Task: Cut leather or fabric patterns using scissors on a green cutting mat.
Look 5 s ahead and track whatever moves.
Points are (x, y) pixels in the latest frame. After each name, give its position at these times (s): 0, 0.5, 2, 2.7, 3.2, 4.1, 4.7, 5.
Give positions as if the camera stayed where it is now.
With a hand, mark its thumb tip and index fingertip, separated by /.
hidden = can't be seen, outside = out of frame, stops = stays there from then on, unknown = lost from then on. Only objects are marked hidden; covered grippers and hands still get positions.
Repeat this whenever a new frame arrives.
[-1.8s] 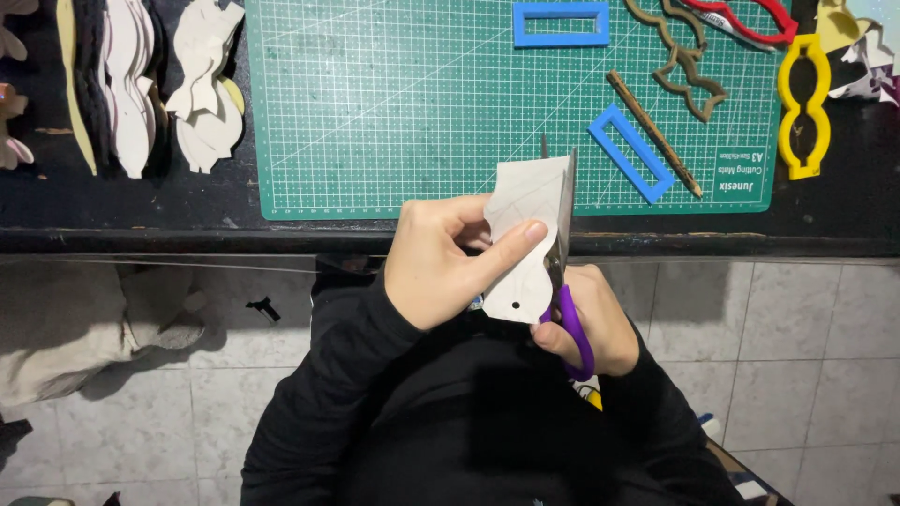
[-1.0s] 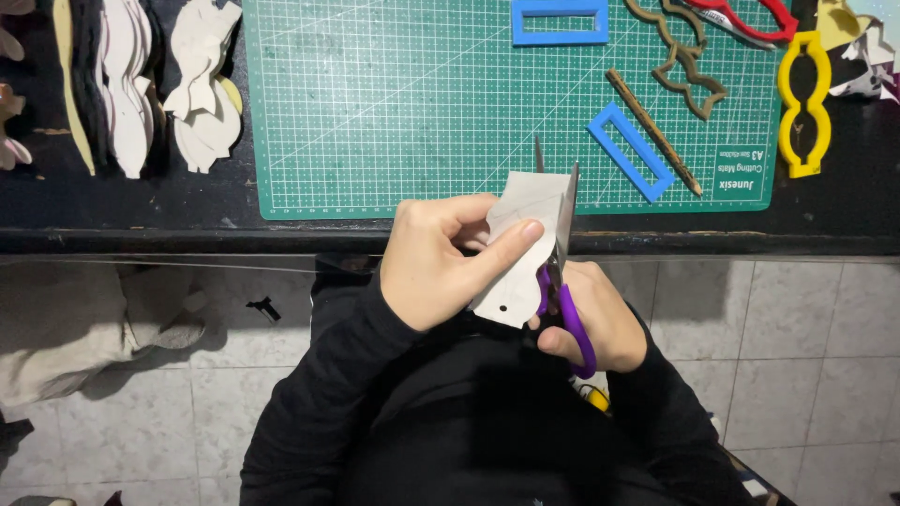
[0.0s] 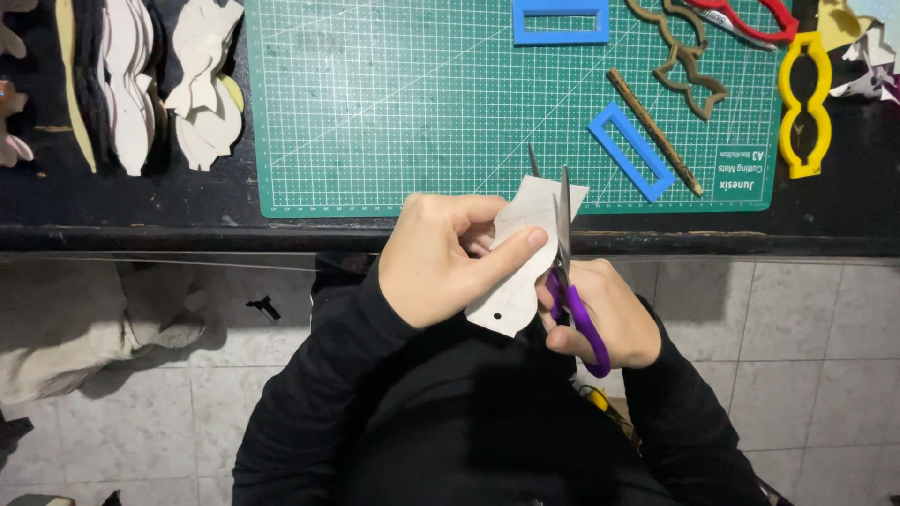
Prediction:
purple-handled scissors: (565, 274) (563, 274) (562, 262) (571, 258) (574, 264) (549, 245) (545, 257) (544, 257)
white leather sheet with a hole: (529, 247) (525, 248) (536, 237) (524, 233) (519, 233) (511, 153) (524, 146) (525, 146)
left hand: (537, 237)/(528, 233) (536, 239)/(525, 238) (543, 240)/(538, 218) (530, 227)/(510, 219) (530, 229)/(497, 231) (521, 205)/(506, 198) (514, 202)/(494, 207) (514, 203)/(493, 205)
right hand: (551, 341)/(556, 311) (543, 340)/(562, 314) (529, 317)/(516, 306) (568, 329)/(575, 298) (564, 340)/(591, 308) (514, 321)/(535, 293) (532, 345)/(543, 297) (528, 343)/(542, 300)

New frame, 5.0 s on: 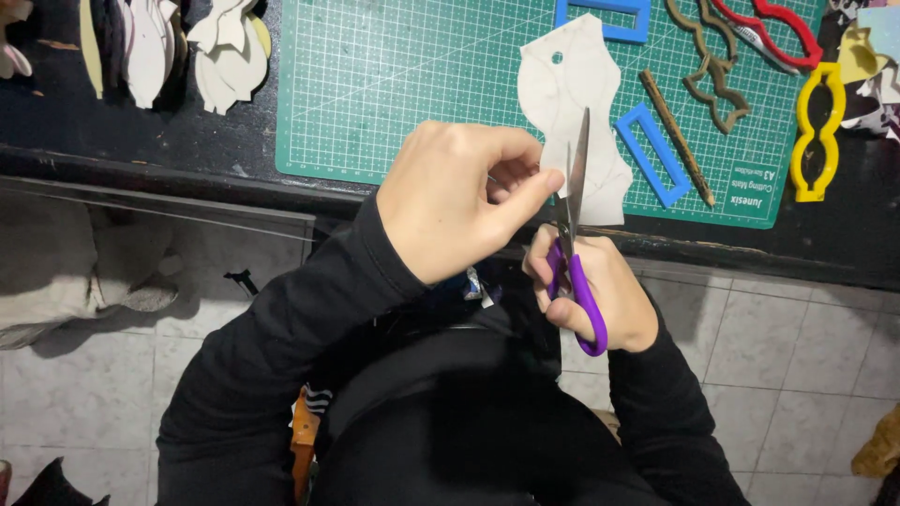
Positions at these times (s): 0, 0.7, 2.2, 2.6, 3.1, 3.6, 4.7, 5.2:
purple-handled scissors: (568, 239) (569, 236) (580, 236) (580, 237) (581, 236) (584, 242) stops
white leather sheet with a hole: (575, 124) (568, 123) (576, 125) (580, 126) (589, 133) (589, 137) (601, 144) (609, 150)
left hand: (557, 178)/(530, 179) (561, 182)/(541, 184) (571, 187)/(546, 190) (573, 180)/(552, 183) (573, 180)/(553, 186) (573, 183)/(549, 189) (573, 187)/(556, 188) (578, 187)/(568, 190)
right hand: (553, 316)/(553, 285) (542, 307)/(547, 283) (565, 302)/(558, 283) (555, 298)/(565, 288) (554, 296)/(560, 278) (555, 305)/(571, 288) (559, 306)/(578, 289) (563, 310)/(577, 284)

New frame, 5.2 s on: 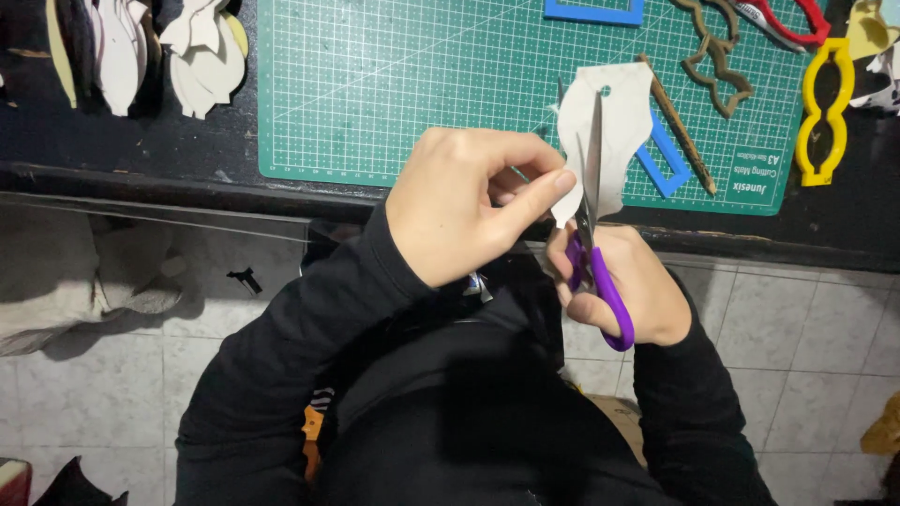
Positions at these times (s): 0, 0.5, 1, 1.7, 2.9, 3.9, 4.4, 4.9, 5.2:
purple-handled scissors: (586, 235) (590, 236) (592, 236) (591, 236) (587, 235) (580, 235) (577, 239) (576, 230) (571, 225)
white leather sheet with a hole: (602, 138) (608, 142) (609, 148) (615, 152) (615, 156) (613, 152) (612, 151) (608, 149) (603, 147)
left hand: (569, 179)/(559, 182) (568, 183)/(561, 184) (564, 181)/(560, 182) (566, 186)/(564, 186) (567, 184)/(561, 182) (579, 180)/(565, 181) (583, 179)/(568, 169) stops
right hand: (557, 308)/(574, 278) (567, 303)/(580, 282) (575, 311)/(593, 285) (576, 312)/(593, 280) (558, 307)/(580, 273) (554, 298)/(553, 270) (544, 290)/(556, 270) (553, 302)/(538, 266) (551, 296)/(531, 258)

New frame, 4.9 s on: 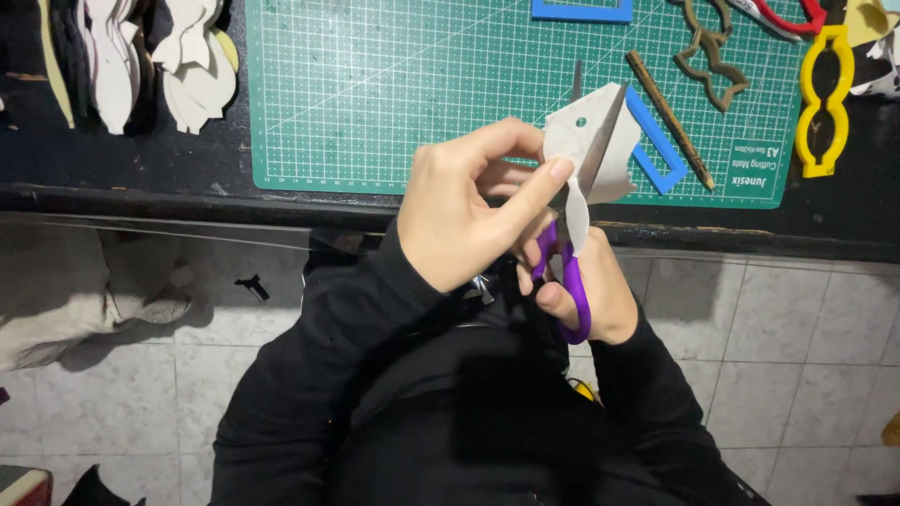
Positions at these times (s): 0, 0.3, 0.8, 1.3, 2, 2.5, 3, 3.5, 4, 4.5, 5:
purple-handled scissors: (568, 228) (563, 223) (566, 225) (571, 226) (573, 226) (574, 220) (575, 227) (576, 225) (580, 229) stops
white leather sheet with a hole: (593, 145) (588, 143) (583, 136) (591, 146) (591, 143) (592, 159) (590, 166) (598, 173) (596, 177) (597, 186) (600, 193)
white bow-shaped leather cutout: (572, 183) (574, 184) (569, 181) (569, 190) (562, 186) (558, 197) (554, 203) (553, 208) (549, 214) (545, 215) (545, 224)
left hand: (562, 167)/(556, 163) (563, 169)/(555, 163) (557, 167)/(548, 161) (561, 171)/(551, 168) (557, 161)/(557, 152) (560, 166)/(553, 169) (559, 173)/(551, 172) (558, 174)/(553, 176) (557, 177)/(547, 183) (554, 170)/(554, 174) (559, 182)/(559, 181)
right hand: (543, 302)/(533, 264) (540, 296)/(525, 257) (545, 292)/(542, 272) (552, 296)/(541, 267) (542, 296)/(553, 274) (547, 293)/(551, 268) (546, 298)/(561, 274) (557, 302)/(551, 278) (554, 304)/(578, 278) (543, 303)/(575, 280) (563, 306)/(578, 279)

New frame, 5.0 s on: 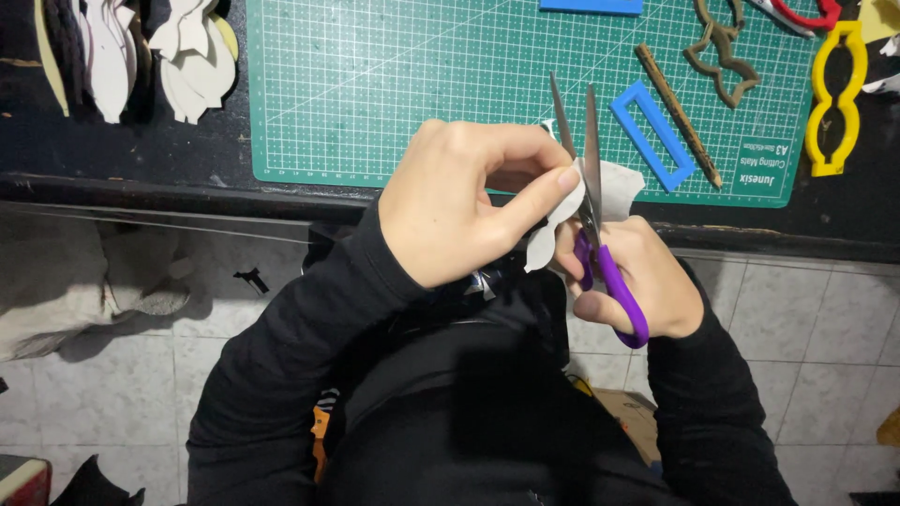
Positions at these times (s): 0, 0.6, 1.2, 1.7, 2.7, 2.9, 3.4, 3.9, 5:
purple-handled scissors: (593, 229) (595, 228) (591, 227) (579, 219) (618, 140) (619, 134) (620, 132) (534, 125) (455, 81)
white leather sheet with a hole: (615, 190) (617, 195) (615, 193) (609, 182) (532, 109) stops
left hand: (569, 178)/(569, 178) (575, 184)/(569, 191) (571, 184)/(568, 189) (567, 173)/(561, 180) outside outside (219, 9)/outside (209, 9)/outside (194, 6)/outside
right hand: (568, 305)/(584, 277) (577, 306)/(583, 278) (557, 302)/(583, 275) (547, 293)/(552, 266) (574, 231)/(577, 201) (579, 229)/(578, 199) (580, 227)/(578, 197) (506, 192)/(539, 104) outside

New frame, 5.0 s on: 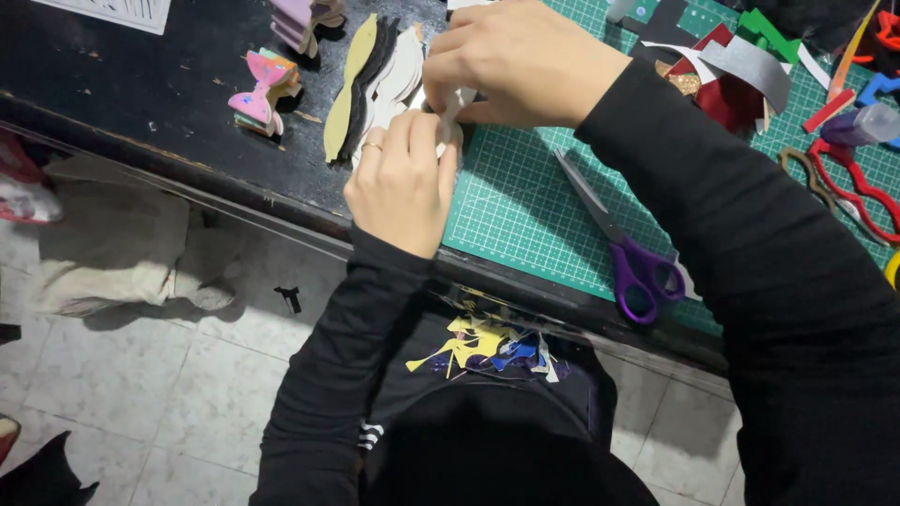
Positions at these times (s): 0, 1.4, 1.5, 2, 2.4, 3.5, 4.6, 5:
purple-handled scissors: (617, 239) (631, 262) (637, 265) (618, 308) (653, 460) (712, 354) (643, 420) (638, 410)
white leather sheet with a hole: (729, 280) (729, 280) (729, 280) (729, 280) (729, 280) (786, 347) (775, 349) (779, 349)
left hand: (451, 150)/(431, 129) (505, 268)/(496, 255) (527, 290)/(520, 280) (578, 272)/(582, 257) (684, 284)/(695, 263) (649, 386)/(668, 380) (648, 361)/(629, 358) (651, 367)/(632, 364)
right hand: (460, 124)/(444, 97) (656, 306)/(664, 257) (661, 303)/(670, 258) (638, 362)/(645, 307) (648, 505)/(647, 463) (661, 366)/(687, 360) (639, 481)/(611, 437) (634, 470)/(608, 434)

